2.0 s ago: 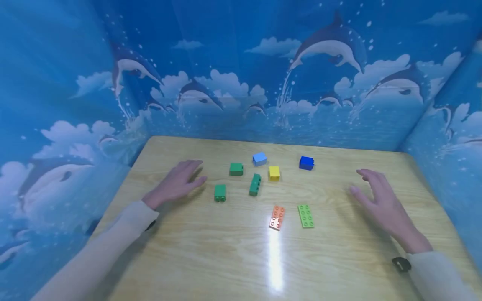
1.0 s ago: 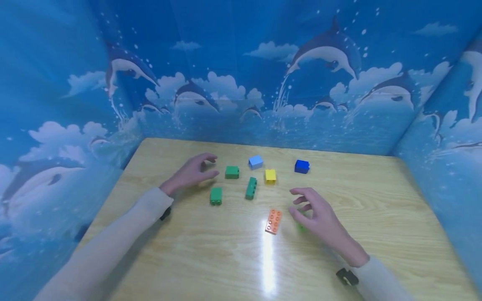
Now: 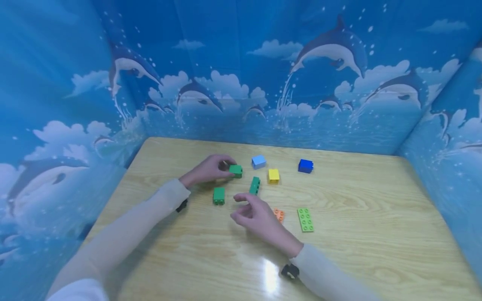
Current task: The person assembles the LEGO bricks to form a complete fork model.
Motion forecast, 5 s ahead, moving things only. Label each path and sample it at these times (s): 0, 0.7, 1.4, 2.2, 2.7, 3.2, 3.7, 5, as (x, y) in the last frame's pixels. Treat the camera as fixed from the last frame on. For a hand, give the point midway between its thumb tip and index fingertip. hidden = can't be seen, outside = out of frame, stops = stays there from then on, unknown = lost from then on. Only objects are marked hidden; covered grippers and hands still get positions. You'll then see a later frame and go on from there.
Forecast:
green square brick: (236, 171) (232, 171) (229, 170) (222, 171) (216, 174) (213, 177) (213, 177) (212, 181)
green square brick: (218, 196) (218, 196) (218, 196) (220, 204) (220, 205) (221, 198) (222, 192) (216, 174)
left hand: (235, 170) (230, 171) (226, 169) (219, 172) (214, 175) (211, 177) stops
right hand: (232, 206) (221, 195) (217, 197) (217, 200) (217, 201) (220, 198) (222, 192) (218, 174)

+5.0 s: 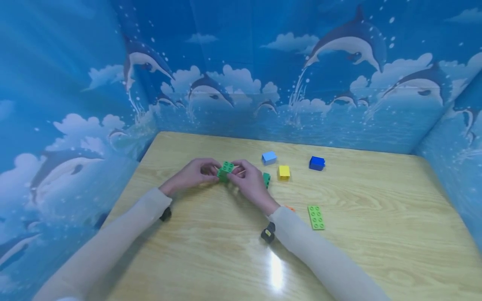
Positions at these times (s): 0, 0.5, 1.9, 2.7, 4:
left hand: (220, 174) (219, 175) (218, 174) (203, 186) (256, 203)
right hand: (228, 170) (225, 169) (224, 170) (244, 176) (306, 195)

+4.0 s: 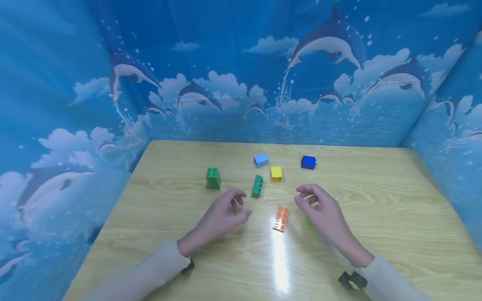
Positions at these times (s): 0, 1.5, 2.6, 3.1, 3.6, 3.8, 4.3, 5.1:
left hand: (248, 205) (279, 222) (270, 225) stops
right hand: (296, 194) (311, 217) (316, 228) (311, 229) (308, 229) (307, 228) (307, 229) (313, 197)

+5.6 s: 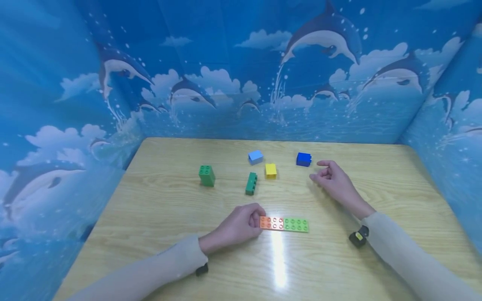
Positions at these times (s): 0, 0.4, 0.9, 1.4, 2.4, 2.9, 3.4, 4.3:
dark blue square brick: (304, 159) (304, 159) (304, 159) (303, 160) (306, 163) (304, 172) (304, 192) (308, 220)
right hand: (314, 169) (310, 160) (307, 161) (305, 162) (309, 163) (306, 172) (306, 193) (309, 222)

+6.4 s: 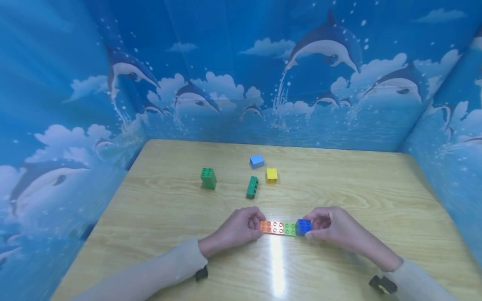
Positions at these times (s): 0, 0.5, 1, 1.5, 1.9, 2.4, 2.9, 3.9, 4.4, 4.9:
yellow square brick: (272, 176) (272, 176) (272, 176) (272, 176) (272, 176) (272, 176) (272, 175) (275, 178) (278, 182) (280, 184)
right hand: (305, 231) (304, 230) (308, 227) (310, 206) (300, 190) (283, 175) (273, 170) (276, 175) (280, 180) (281, 182)

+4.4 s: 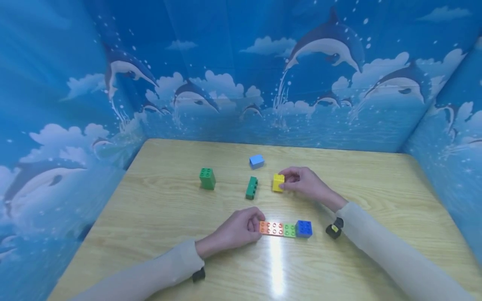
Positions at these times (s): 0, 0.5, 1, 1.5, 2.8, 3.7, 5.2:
yellow square brick: (278, 182) (279, 185) (282, 196) (283, 214) (286, 227) stops
left hand: (262, 230) (262, 230) (261, 231) (262, 231) (263, 230) (263, 230) (249, 186)
right hand: (280, 181) (281, 183) (285, 195) (285, 213) (288, 229) stops

